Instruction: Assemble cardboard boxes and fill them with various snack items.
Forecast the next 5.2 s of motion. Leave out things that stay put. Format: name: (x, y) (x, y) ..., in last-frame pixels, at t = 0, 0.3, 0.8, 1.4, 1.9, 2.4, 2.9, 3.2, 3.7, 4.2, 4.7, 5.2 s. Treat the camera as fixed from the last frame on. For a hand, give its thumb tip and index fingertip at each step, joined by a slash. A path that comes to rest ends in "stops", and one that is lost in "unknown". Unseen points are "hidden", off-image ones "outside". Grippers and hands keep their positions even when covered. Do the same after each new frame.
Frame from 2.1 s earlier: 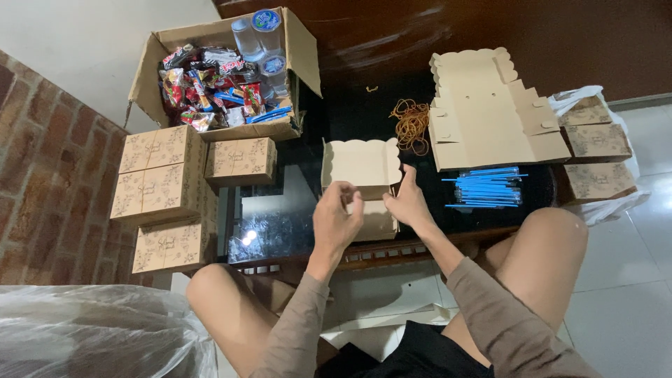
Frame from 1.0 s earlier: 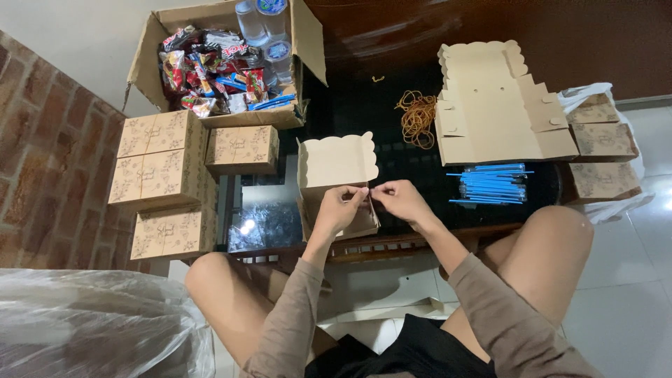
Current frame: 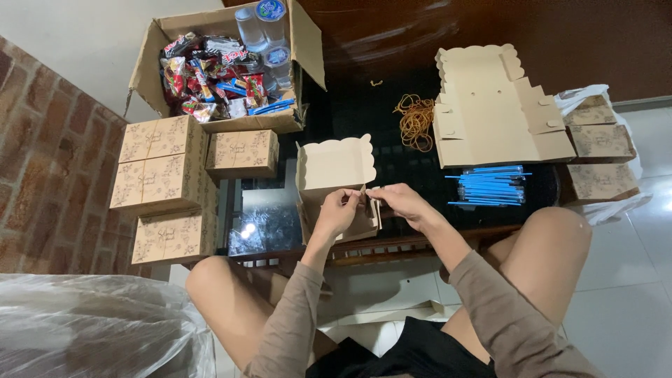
brown cardboard snack box with scalloped lid: (336, 189) (336, 189) (337, 190) (339, 189) (337, 191) (339, 191) (340, 191) (340, 194) (367, 183) (378, 178) stops
left hand: (359, 196)/(363, 195) (358, 193)/(362, 196) (360, 196)/(365, 197) (360, 197)/(366, 195) (361, 198)/(366, 199) (360, 199)/(366, 202) (359, 201)/(362, 209) (362, 202)/(362, 208) (348, 190)/(354, 189) (348, 195)/(343, 192) (349, 196)/(352, 190) (349, 193)/(348, 189)
right hand: (364, 192)/(363, 198) (367, 195)/(367, 199) (365, 197)/(367, 198) (364, 198)/(369, 196) (364, 190)/(378, 199) (369, 195)/(377, 202) (367, 197)/(381, 189) (366, 200)/(381, 180) (390, 190)/(402, 168) (408, 181)/(414, 150) (359, 185)/(351, 186) (353, 187)/(348, 189)

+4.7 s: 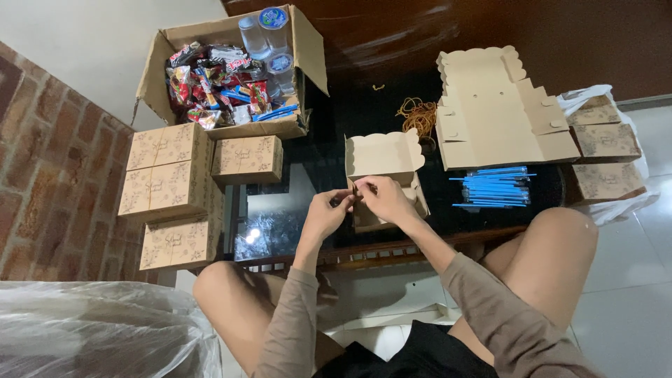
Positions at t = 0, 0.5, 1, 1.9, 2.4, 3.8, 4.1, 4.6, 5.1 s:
right hand: (362, 188)/(354, 189) (356, 190)/(351, 192) (351, 195)/(358, 205) (360, 196)/(359, 197) (364, 198)/(360, 199) (364, 200)/(358, 196) (365, 202)/(359, 197) (364, 195)/(360, 195) (361, 200)/(360, 200)

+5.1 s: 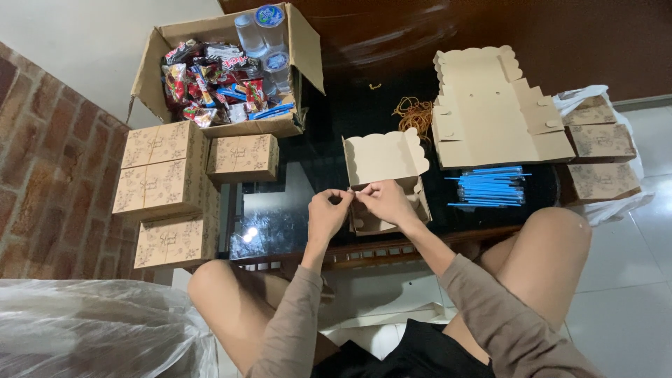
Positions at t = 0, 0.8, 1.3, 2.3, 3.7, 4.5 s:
brown cardboard snack box with scalloped lid: (385, 182) (386, 181) (386, 183) (385, 183) (374, 191) (374, 190)
left hand: (351, 194)/(350, 201) (349, 195)/(351, 197) (348, 193)/(349, 200) (346, 181)/(342, 180) (340, 181)/(339, 177) (340, 180)/(339, 178)
right hand: (358, 199)/(357, 199) (360, 200)/(359, 199) (360, 206)/(353, 205) (440, 157)/(433, 152) (408, 172)/(403, 163) (404, 151)/(399, 150)

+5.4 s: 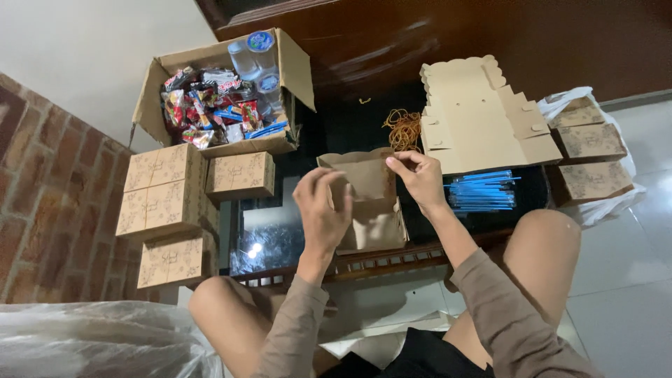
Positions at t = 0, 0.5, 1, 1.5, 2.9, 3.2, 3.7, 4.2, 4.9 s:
brown cardboard snack box with scalloped lid: (365, 205) (370, 201) (365, 204) (363, 207) (350, 206) (347, 209) (345, 213) stops
left hand: (347, 187)/(342, 174) (383, 158)/(388, 156) (379, 160)/(383, 156) (378, 167)/(380, 157) (300, 182)/(305, 168) (310, 181)/(313, 175) (308, 179)/(308, 173) (309, 183)/(310, 178) (312, 201)/(316, 195)
right hand: (386, 159)/(389, 156) (389, 161)/(386, 160) (391, 185)/(389, 182) (392, 193)/(387, 190) (378, 162)/(379, 160) (378, 161)/(378, 158) (313, 196)/(318, 174) (324, 187)/(334, 186) (326, 187)/(332, 185)

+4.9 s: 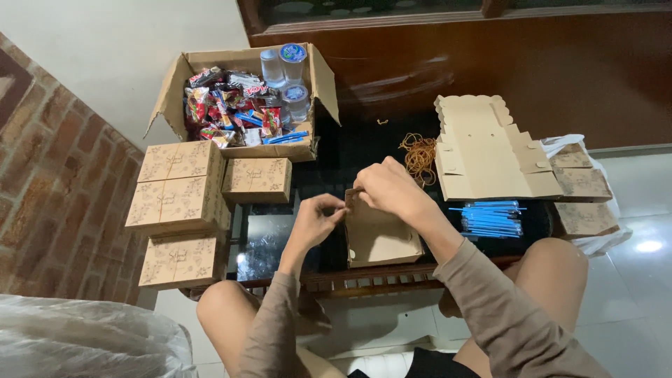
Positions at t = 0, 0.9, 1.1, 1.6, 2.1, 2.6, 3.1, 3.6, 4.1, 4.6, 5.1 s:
left hand: (344, 210)/(348, 205) (361, 190)/(346, 181) (340, 191)/(340, 181) (344, 194)/(352, 192) (347, 198)/(354, 192) (388, 192)/(392, 189) (378, 194)/(381, 193) (337, 213)/(345, 190) (337, 191)/(335, 190) (341, 194)/(345, 185) (337, 200)/(340, 180)
right hand: (359, 198)/(364, 197) (406, 185)/(402, 166) (422, 186)/(407, 173) (425, 190)/(410, 193) (410, 188)/(408, 186) (409, 195)/(405, 192) (411, 195)/(406, 191) (416, 197)/(406, 184) (408, 182)/(411, 186) (410, 190)/(408, 183) (418, 192)/(406, 176)

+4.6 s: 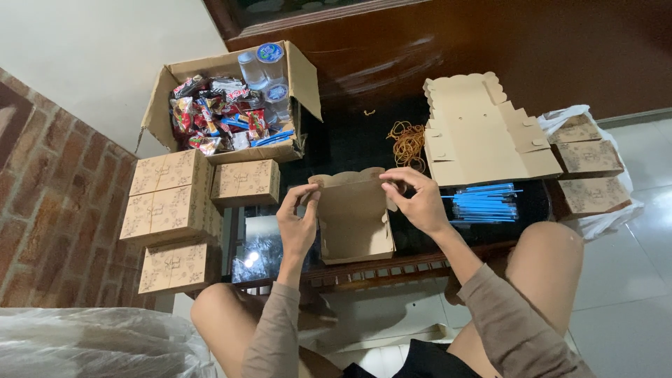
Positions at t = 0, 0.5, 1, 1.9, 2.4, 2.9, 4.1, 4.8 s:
brown cardboard snack box with scalloped lid: (354, 217) (353, 218) (354, 220) (329, 228) (324, 218) (320, 212) stops
left hand: (315, 194)/(316, 185) (313, 200)/(313, 180) (316, 201)/(319, 184) (365, 205)/(362, 200) (357, 204)/(357, 196) (354, 204)/(354, 206) stops
right hand: (383, 185)/(380, 178) (392, 185)/(377, 171) (386, 186)/(378, 175) (363, 209)/(358, 195) (358, 211)/(356, 195) (354, 210)/(357, 194) (359, 204)/(358, 199) (359, 206)/(360, 202)

